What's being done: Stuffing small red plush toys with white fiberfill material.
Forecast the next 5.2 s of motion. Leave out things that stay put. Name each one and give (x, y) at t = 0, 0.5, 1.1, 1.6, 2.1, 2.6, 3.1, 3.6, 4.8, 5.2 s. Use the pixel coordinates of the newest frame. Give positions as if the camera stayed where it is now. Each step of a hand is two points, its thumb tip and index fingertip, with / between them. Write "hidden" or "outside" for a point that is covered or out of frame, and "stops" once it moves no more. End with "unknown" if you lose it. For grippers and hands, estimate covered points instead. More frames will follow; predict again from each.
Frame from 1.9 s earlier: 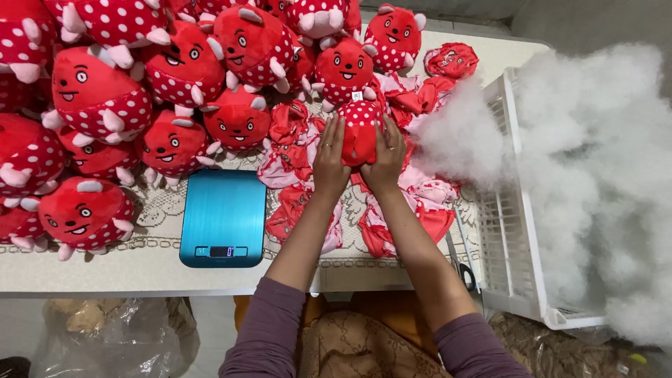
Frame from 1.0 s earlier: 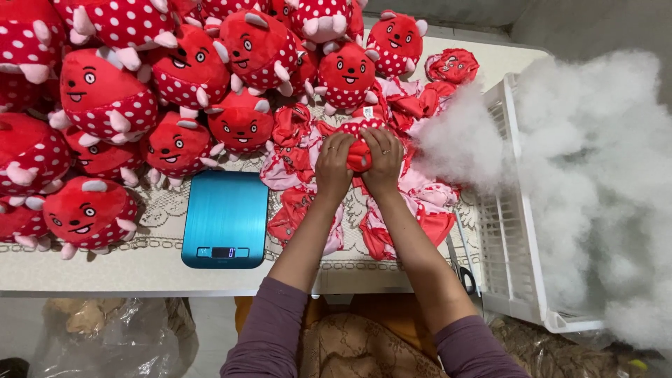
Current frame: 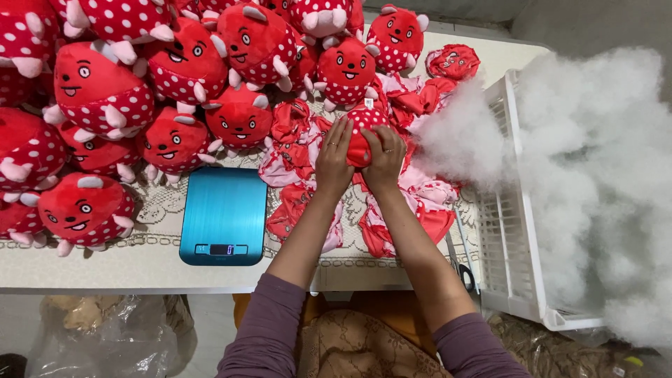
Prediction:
left hand: (353, 151)/(352, 121) (350, 146)/(355, 124) (357, 143)/(357, 124) (358, 144)/(361, 128) (348, 148)/(365, 129) (355, 149)/(365, 129) (357, 148)/(367, 128) (359, 147)/(360, 127) (363, 152)/(365, 131) (364, 155)/(368, 141)
right hand: (365, 144)/(362, 129) (362, 141)/(375, 126) (370, 141)/(367, 136) (369, 141)/(364, 135) (375, 141)/(369, 133) (372, 142)/(373, 133) (371, 141)/(368, 135) (371, 139)/(374, 135) (370, 139)/(381, 131) (365, 143)/(381, 130)

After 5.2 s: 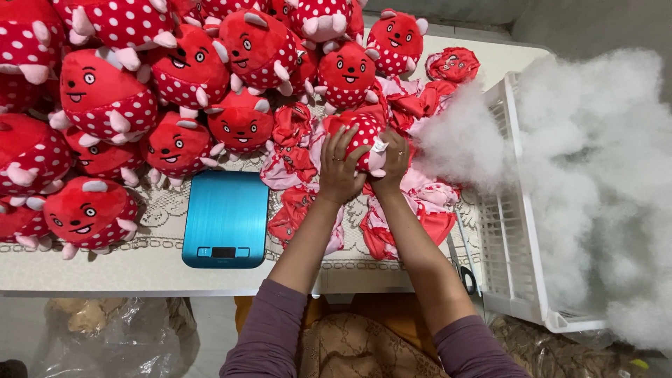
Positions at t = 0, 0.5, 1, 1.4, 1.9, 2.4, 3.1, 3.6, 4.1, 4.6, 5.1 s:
red polka-dot plush toy: (360, 141) (364, 139) (366, 137) (365, 137) (368, 138) (374, 137) (370, 138) (367, 137) (368, 136) (364, 139) (363, 143)
left hand: (365, 158)/(369, 144) (361, 154)/(366, 136) (368, 158)/(365, 136) (362, 152)/(371, 138) (365, 153)/(366, 135) (362, 164)/(361, 128) (356, 152)/(364, 136) (358, 150)/(360, 132) (359, 151)/(359, 133) (353, 151)/(354, 126) (351, 150)/(355, 137)
right hand: (366, 146)/(382, 133) (370, 143)/(377, 138) (368, 142)/(374, 135) (368, 145)/(373, 141) (363, 147)/(376, 133) (369, 145)/(382, 138) (354, 153)/(382, 138) (370, 144)/(381, 141) (372, 147)/(381, 144) (368, 145)/(374, 136) (366, 147)/(375, 135)

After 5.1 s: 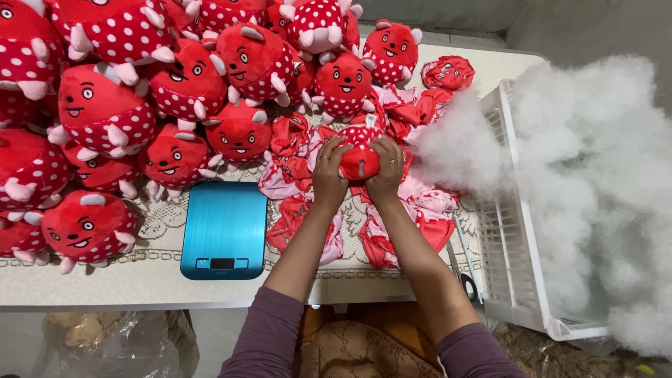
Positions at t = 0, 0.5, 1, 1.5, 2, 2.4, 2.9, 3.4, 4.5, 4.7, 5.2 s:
red polka-dot plush toy: (359, 151) (358, 149) (359, 147) (358, 149) (359, 147) (364, 145) (348, 133) stops
left hand: (347, 159)/(351, 145) (345, 159)/(351, 146) (346, 159)/(348, 131) (351, 156)/(350, 138) (354, 159)/(340, 137) (370, 169)/(346, 145) (358, 164)/(340, 132) (353, 158)/(345, 138) (343, 161)/(346, 132) (354, 163)/(349, 132) (354, 161)/(339, 131)
right hand: (362, 155)/(370, 143) (359, 155)/(367, 144) (362, 153)/(370, 140) (356, 155)/(367, 140) (364, 155)/(378, 139) (384, 146)/(390, 131) (375, 156)/(367, 129) (362, 153)/(353, 150) (371, 156)/(357, 145) (362, 153)/(357, 145) (366, 155)/(368, 131)

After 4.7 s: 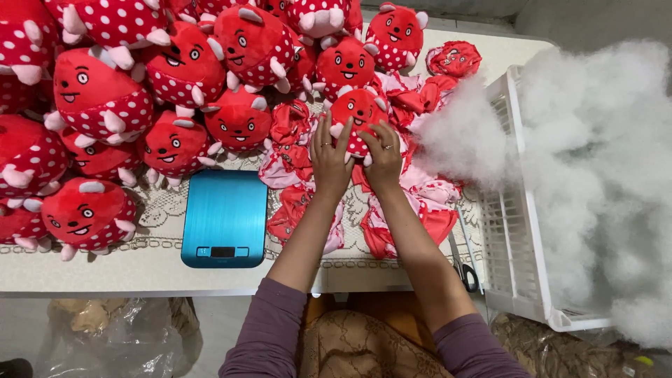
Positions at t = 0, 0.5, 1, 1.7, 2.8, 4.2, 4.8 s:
left hand: (357, 151)/(351, 118) (356, 148)/(342, 117) (353, 151)/(356, 124) (357, 146)/(350, 117) (353, 153)/(342, 115) (347, 136)/(313, 111) (350, 135)/(331, 111)
right hand: (365, 140)/(360, 133) (369, 143)/(371, 117) (369, 143)/(371, 126) (369, 141)/(363, 124) (362, 152)/(378, 112) (363, 135)/(401, 107) (367, 130)/(394, 107)

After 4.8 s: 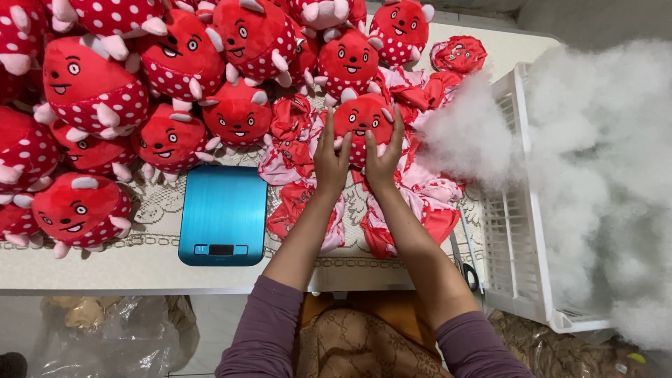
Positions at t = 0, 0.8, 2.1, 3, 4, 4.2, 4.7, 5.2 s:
red polka-dot plush toy: (361, 128) (362, 122) (412, 52) (409, 60) (409, 60) (409, 60) (410, 55) (419, 51)
left hand: (352, 133)/(332, 108) (354, 133)/(341, 107) (398, 69)/(399, 39) (336, 120)/(339, 102) (342, 133)/(341, 118) (351, 128)/(347, 110) (390, 84)/(387, 47) (396, 73)/(388, 54)
right hand: (370, 129)/(397, 105) (359, 131)/(380, 102) (408, 62)/(417, 37) (357, 129)/(357, 115) (348, 142)/(353, 129) (364, 127)/(362, 115) (416, 70)/(449, 55) (449, 76)/(446, 62)

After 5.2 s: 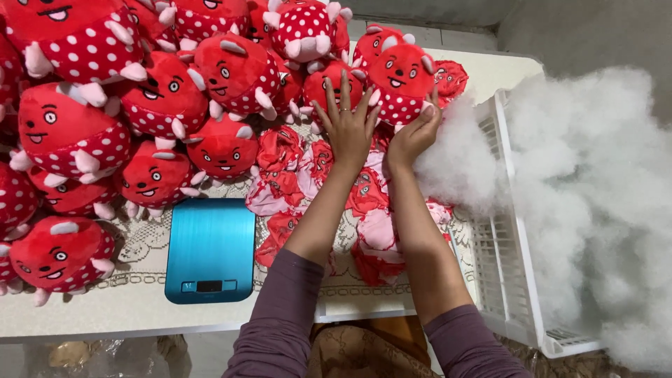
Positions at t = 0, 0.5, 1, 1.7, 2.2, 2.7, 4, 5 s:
red polka-dot plush toy: (401, 84) (361, 124) (265, 170) (138, 229) (136, 227) (148, 221) (142, 220) (137, 218)
left hand: (380, 105)/(371, 86) (337, 124)/(333, 98) (273, 186)/(223, 145) (111, 248)/(96, 220) (110, 246)/(93, 219) (120, 241)/(96, 211) (113, 240)/(93, 213) (116, 233)/(92, 210)
right hand: (432, 108)/(428, 93) (366, 145)/(400, 102) (300, 185)/(296, 139) (195, 253)/(201, 245) (186, 308)/(172, 293) (171, 247)/(189, 182) (176, 311)/(166, 297) (157, 204)/(154, 179)

